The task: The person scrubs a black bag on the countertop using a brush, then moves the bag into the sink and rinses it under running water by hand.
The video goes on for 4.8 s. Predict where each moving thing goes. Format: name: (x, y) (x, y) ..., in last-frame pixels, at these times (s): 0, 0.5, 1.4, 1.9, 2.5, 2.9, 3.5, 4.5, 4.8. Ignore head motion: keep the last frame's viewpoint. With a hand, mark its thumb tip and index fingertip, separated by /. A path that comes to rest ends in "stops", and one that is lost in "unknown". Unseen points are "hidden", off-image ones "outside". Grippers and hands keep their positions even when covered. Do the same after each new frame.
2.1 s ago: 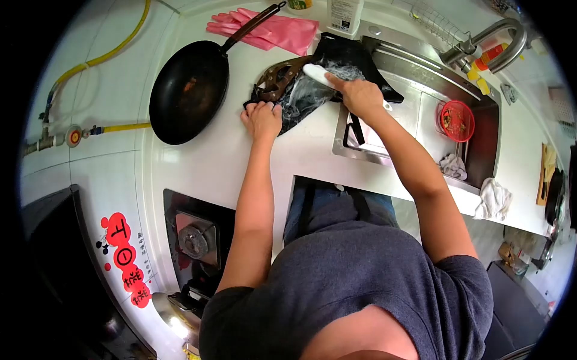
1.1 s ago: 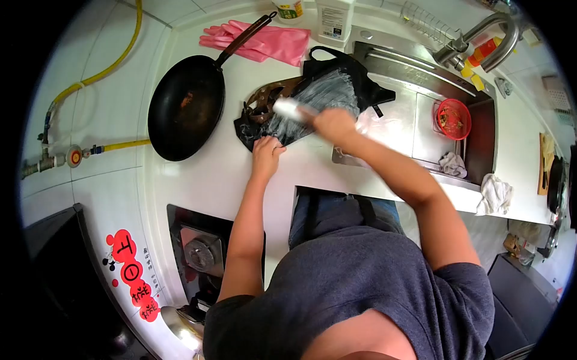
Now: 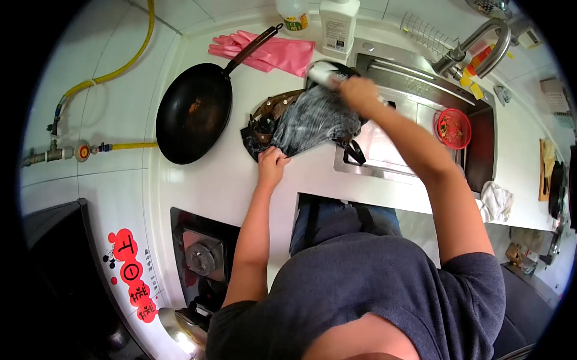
black fabric bag with brown straps: (311, 115) (314, 109) (315, 117) (316, 117) (307, 122) (312, 125) (317, 121) (325, 121) (323, 106)
white scrub brush: (337, 82) (307, 125) (303, 155) (319, 147) (340, 106) (321, 123) (368, 115) (377, 122) (383, 115)
left hand: (288, 159)/(282, 160) (289, 162)/(282, 164) (283, 165)/(278, 166) (283, 169)/(278, 168) (278, 164)/(260, 147) (277, 166)/(258, 146) (278, 166)/(259, 145) (320, 108)/(312, 111) (299, 62)/(300, 65)
right hand: (343, 89)/(340, 85) (318, 128)/(317, 123) (320, 156)/(305, 142) (329, 157)/(316, 142) (350, 118)/(336, 102) (328, 131)/(325, 122) (376, 127)/(367, 109) (367, 116)/(368, 121) (369, 103)/(372, 105)

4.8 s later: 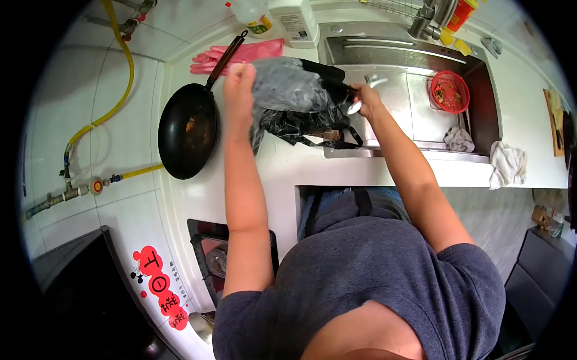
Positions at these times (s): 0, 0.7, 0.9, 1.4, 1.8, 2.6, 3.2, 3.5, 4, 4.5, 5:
black fabric bag with brown straps: (296, 99) (288, 129) (288, 128) (294, 122) (295, 118) (289, 116) (293, 114) (292, 123) (297, 117) stops
white scrub brush: (366, 93) (352, 76) (348, 81) (369, 73) (300, 131) (278, 123) (279, 129) (306, 102) (295, 137) (307, 123) (294, 137)
left hand: (251, 67)/(253, 69) (243, 163)/(237, 156) (250, 116)/(242, 109) (253, 108)/(245, 103) (288, 159)/(250, 146) (287, 160)/(249, 135) (287, 162)/(248, 139) (288, 161)/(249, 138) (287, 160)/(249, 137) (288, 154)/(247, 135) (285, 158)/(247, 133)
right hand: (348, 84)/(352, 86) (334, 82)/(349, 89) (331, 87)/(341, 91) (356, 82)/(369, 80) (320, 136)/(298, 125) (287, 131)/(280, 123) (291, 138)/(296, 135) (322, 114)/(310, 101) (313, 145)/(293, 134) (327, 138)/(307, 124) (312, 145)/(290, 135)

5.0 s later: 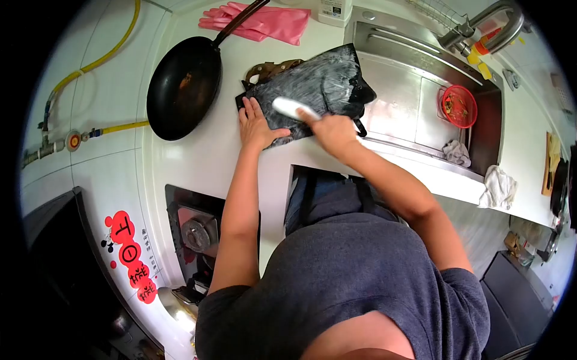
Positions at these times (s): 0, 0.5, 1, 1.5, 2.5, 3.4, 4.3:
white scrub brush: (305, 112) (286, 110) (282, 102) (274, 97) (319, 119) (299, 137) (397, 92)
left hand: (286, 134)/(250, 99) (288, 133)/(248, 99) (287, 133)/(249, 97) (287, 133)/(249, 98) (279, 141)/(249, 100) (259, 144)/(248, 147) (289, 134)/(272, 119)
right hand: (322, 126)/(300, 110) (298, 119)/(285, 106) (288, 109)/(287, 102) (284, 104)/(270, 91) (336, 133)/(321, 116) (309, 145)/(297, 135) (390, 91)/(399, 88)

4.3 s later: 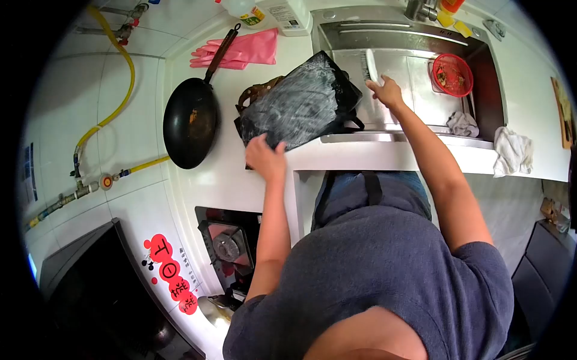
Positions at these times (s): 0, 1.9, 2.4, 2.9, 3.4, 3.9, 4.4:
black fabric bag with brown straps: (298, 103) hidden (343, 66) (313, 106) (307, 107) (309, 103) (301, 104)
white scrub brush: (375, 79) hidden (414, 27) (347, 95) (343, 75) (326, 74) (275, 107)

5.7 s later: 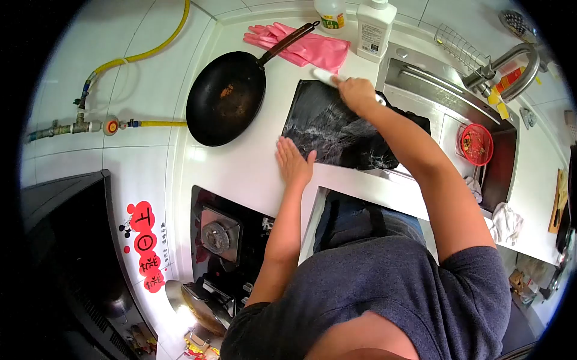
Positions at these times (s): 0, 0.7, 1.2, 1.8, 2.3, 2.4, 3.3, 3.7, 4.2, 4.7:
white scrub brush: (339, 84) (344, 116) (390, 111) (368, 134) (334, 152) (368, 154) (370, 155) (366, 159) (322, 129) (320, 91)
right hand: (342, 88)/(334, 78) (352, 126)/(350, 122) (395, 121)/(389, 110) (378, 149)/(378, 145) (354, 155)/(330, 148) (385, 158)/(362, 150) (383, 160)/(370, 153) (381, 166)/(367, 157) (336, 131)/(321, 123) (327, 95)/(321, 88)

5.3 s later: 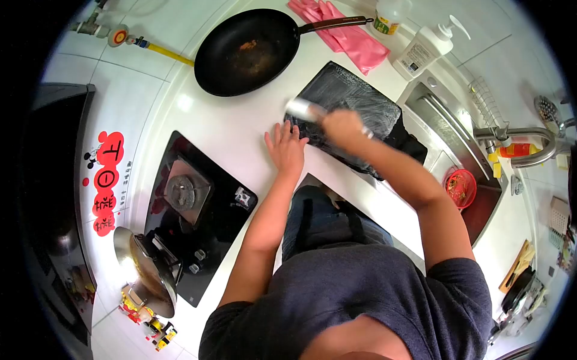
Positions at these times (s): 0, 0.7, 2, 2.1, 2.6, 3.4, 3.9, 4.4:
white scrub brush: (317, 115) (384, 98) (459, 73) (461, 73) (461, 82) (347, 128) (339, 127) (347, 135)
left hand: (305, 140)/(294, 128) (306, 140)/(295, 127) (455, 25)/(444, 27) (457, 26)/(446, 28) (452, 10)/(441, 2) (331, 144)/(299, 120) (330, 146)/(296, 117) (329, 153)/(299, 120)
right hand: (329, 122)/(323, 110) (390, 108)/(383, 93) (465, 69)/(462, 76) (466, 68)/(463, 74) (466, 77)/(463, 92) (351, 139)/(348, 128) (346, 140)/(336, 121) (358, 153)/(348, 129)

